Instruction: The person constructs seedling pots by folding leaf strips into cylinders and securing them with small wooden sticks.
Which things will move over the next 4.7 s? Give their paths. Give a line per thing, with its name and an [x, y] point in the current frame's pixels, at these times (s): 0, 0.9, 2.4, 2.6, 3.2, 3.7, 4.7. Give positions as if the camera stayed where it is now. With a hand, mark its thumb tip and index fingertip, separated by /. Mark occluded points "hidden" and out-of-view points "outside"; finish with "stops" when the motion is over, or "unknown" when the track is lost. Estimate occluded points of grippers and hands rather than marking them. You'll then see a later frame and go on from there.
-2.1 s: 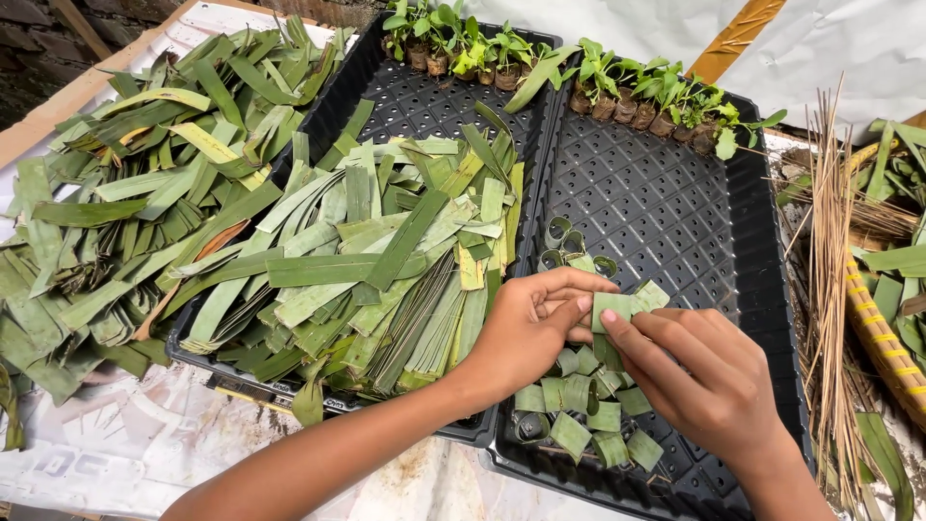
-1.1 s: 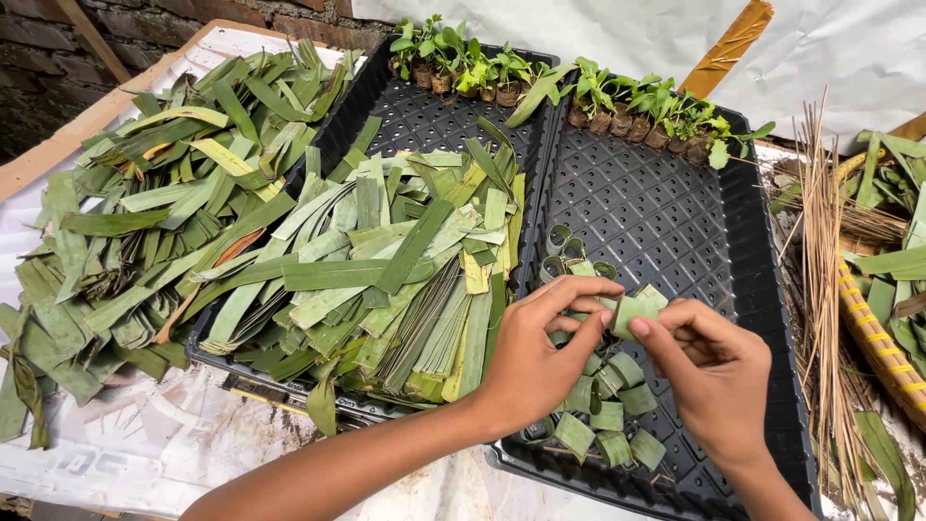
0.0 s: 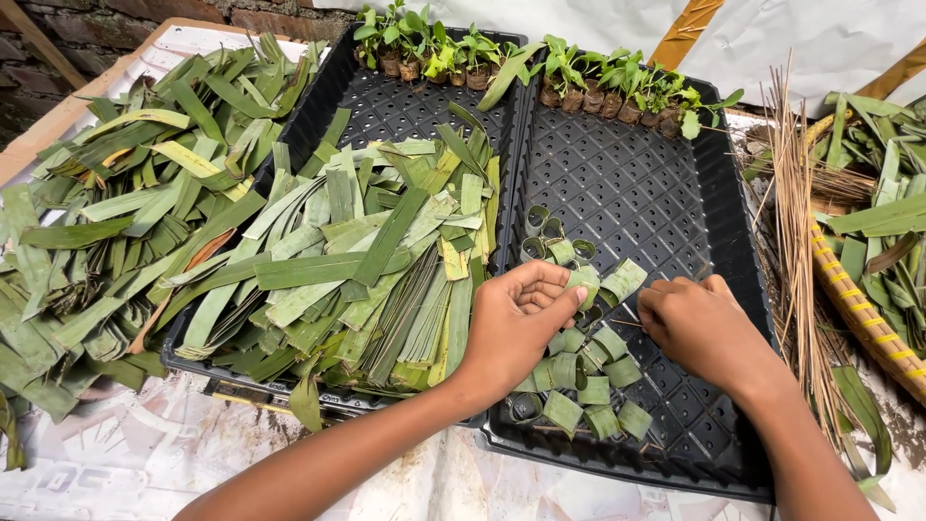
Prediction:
folded green leaf ring: [583, 284] [581, 279] [604, 291] [606, 293] [591, 299] [590, 299] [598, 287]
thin wooden stick: [627, 321] [602, 294] [607, 313] [608, 311] [611, 304] hidden hidden
left hand: [584, 291]/[576, 294] [578, 285]/[572, 289] [598, 314]/[595, 304] [598, 313]/[598, 304] [584, 289]/[589, 297] [582, 291]/[590, 300] [584, 294]/[598, 288]
right hand: [646, 314]/[662, 331] [616, 306]/[607, 313] [618, 325]/[607, 325] [619, 319]/[609, 321] [620, 309]/[614, 321] [609, 305]/[607, 323] [613, 293]/[619, 322]

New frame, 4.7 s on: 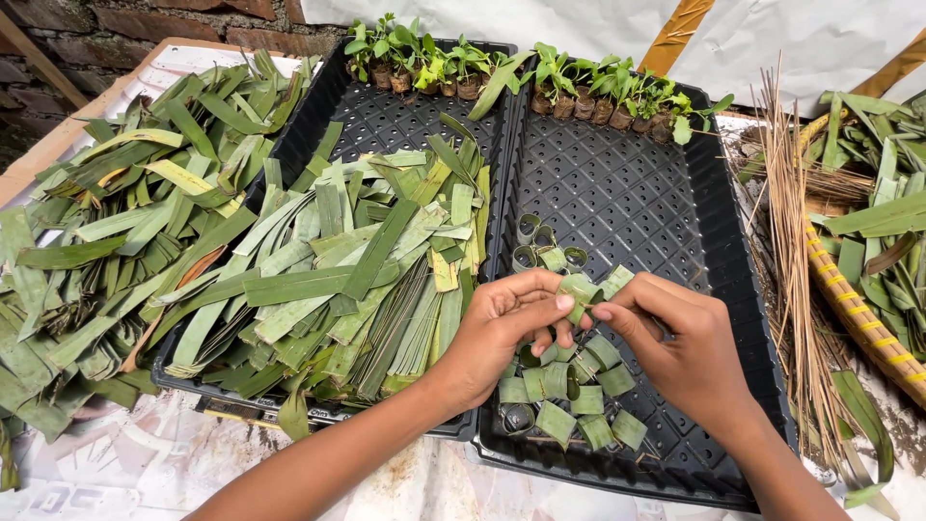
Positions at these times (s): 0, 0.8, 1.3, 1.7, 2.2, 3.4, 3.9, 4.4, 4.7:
folded green leaf ring: [577, 295] [557, 320] [594, 328] [608, 305] [611, 327] [611, 327] [611, 327] [611, 327] hidden
green leaf strip: hidden hidden hidden hidden hidden hidden [427, 313] [557, 296] [625, 314]
left hand: [567, 302]/[583, 295] [550, 341]/[551, 331] [582, 332]/[585, 316] [557, 306]/[569, 297] [527, 337]/[543, 343] [376, 353]/[392, 333] [415, 299]/[433, 309] [541, 311]/[542, 294] [605, 331]/[607, 318]
right hand: [596, 300]/[604, 329] [670, 339]/[675, 351] [613, 337]/[594, 315] [633, 310]/[616, 297] [620, 315]/[616, 297] [419, 316]/[429, 320] [466, 282]/[449, 288] [619, 277]/[615, 264] [663, 274]/[665, 267]

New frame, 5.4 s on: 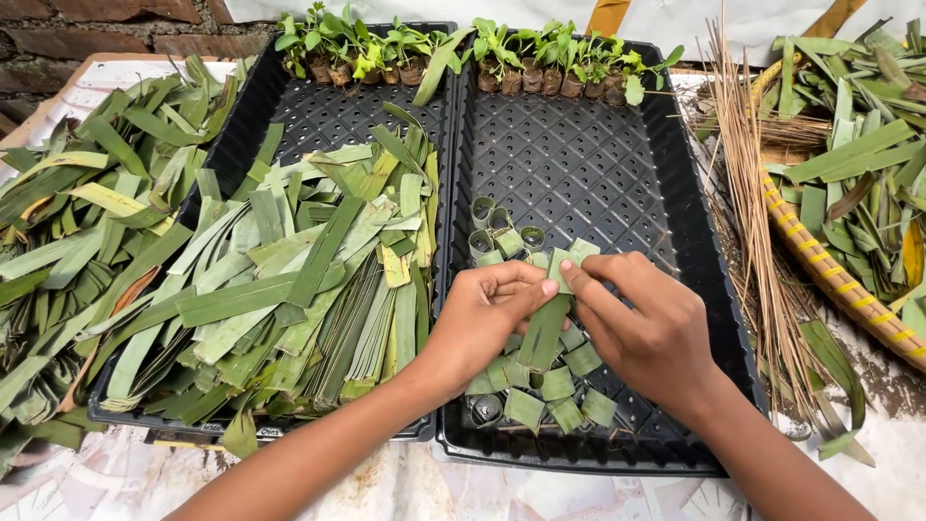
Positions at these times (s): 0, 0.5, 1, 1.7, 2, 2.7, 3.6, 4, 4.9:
green leaf strip: [550, 307] [545, 296] [536, 285] [550, 286] [548, 280] [566, 277] [573, 264] [551, 272] [541, 268]
thin wooden stick: [603, 330] [603, 330] [603, 330] [603, 330] [603, 330] hidden hidden [607, 299] [565, 278]
left hand: [553, 288]/[564, 290] [544, 287]/[564, 290] [522, 279]/[540, 259] [525, 287]/[554, 261] [526, 278]/[557, 252] [542, 278]/[551, 260] [559, 288]/[560, 260] [548, 284]/[542, 281] [537, 277]/[534, 273]
right hand: [581, 277]/[567, 278] [573, 279]/[559, 245] [550, 296]/[539, 304] [561, 292]/[565, 298] [558, 291]/[552, 293] [587, 277]/[581, 297] [584, 279]/[582, 284] [594, 307]/[621, 314] [593, 294]/[586, 288]

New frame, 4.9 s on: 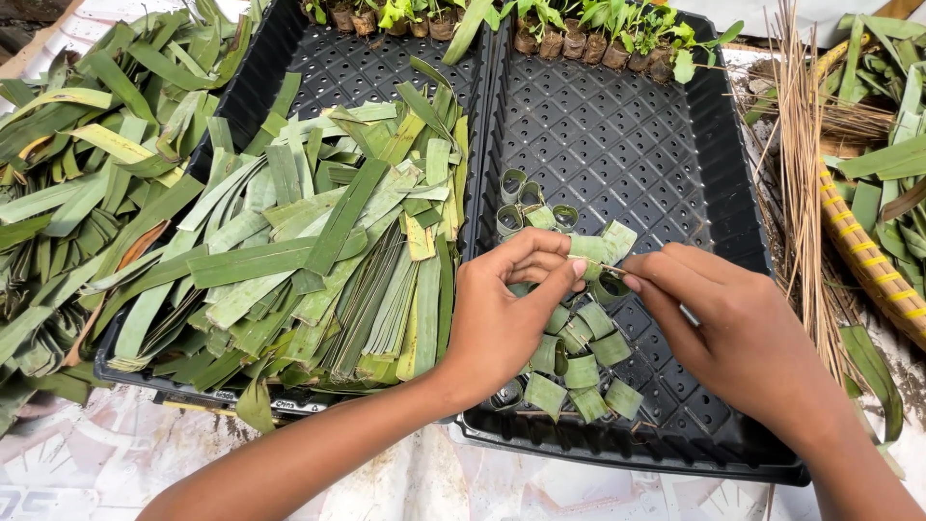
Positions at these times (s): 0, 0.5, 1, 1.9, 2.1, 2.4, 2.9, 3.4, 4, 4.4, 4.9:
green leaf strip: [586, 256] [579, 246] [587, 255] [594, 261] [588, 271] [594, 276] [589, 268] [591, 280] [584, 274] [589, 274] [590, 265]
right hand: [640, 288]/[631, 280] [625, 280]/[608, 270] [624, 289]/[612, 281] [620, 283]/[614, 298] [616, 287]/[610, 300] [621, 290]/[616, 307] [618, 286]/[609, 298] [622, 291]/[614, 308] [615, 285]/[606, 307] [609, 287]/[604, 310] [614, 280]/[608, 301]

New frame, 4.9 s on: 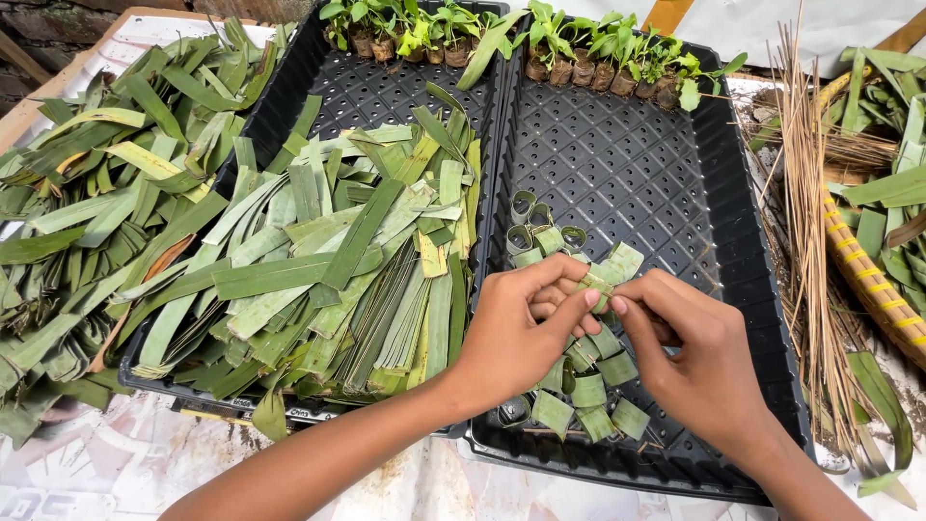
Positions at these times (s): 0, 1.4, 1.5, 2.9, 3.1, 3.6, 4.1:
green leaf strip: [596, 287] [586, 271] [575, 265] [597, 285] [598, 285] [518, 196] [518, 196]
thin wooden stick: hidden [619, 285] [598, 285] [616, 272] [609, 274] [656, 265] [655, 324]
left hand: [596, 296]/[594, 293] [581, 281]/[576, 292] [574, 272]/[571, 279] [592, 307]/[595, 300] [593, 306]/[600, 270] [568, 294]/[594, 258] [490, 341]/[502, 323]
right hand: [619, 301]/[613, 322] [635, 283]/[629, 290] [608, 302]/[604, 326] [611, 300]/[606, 291] [611, 301]/[600, 283] [679, 285]/[680, 288] [655, 300]/[667, 296]

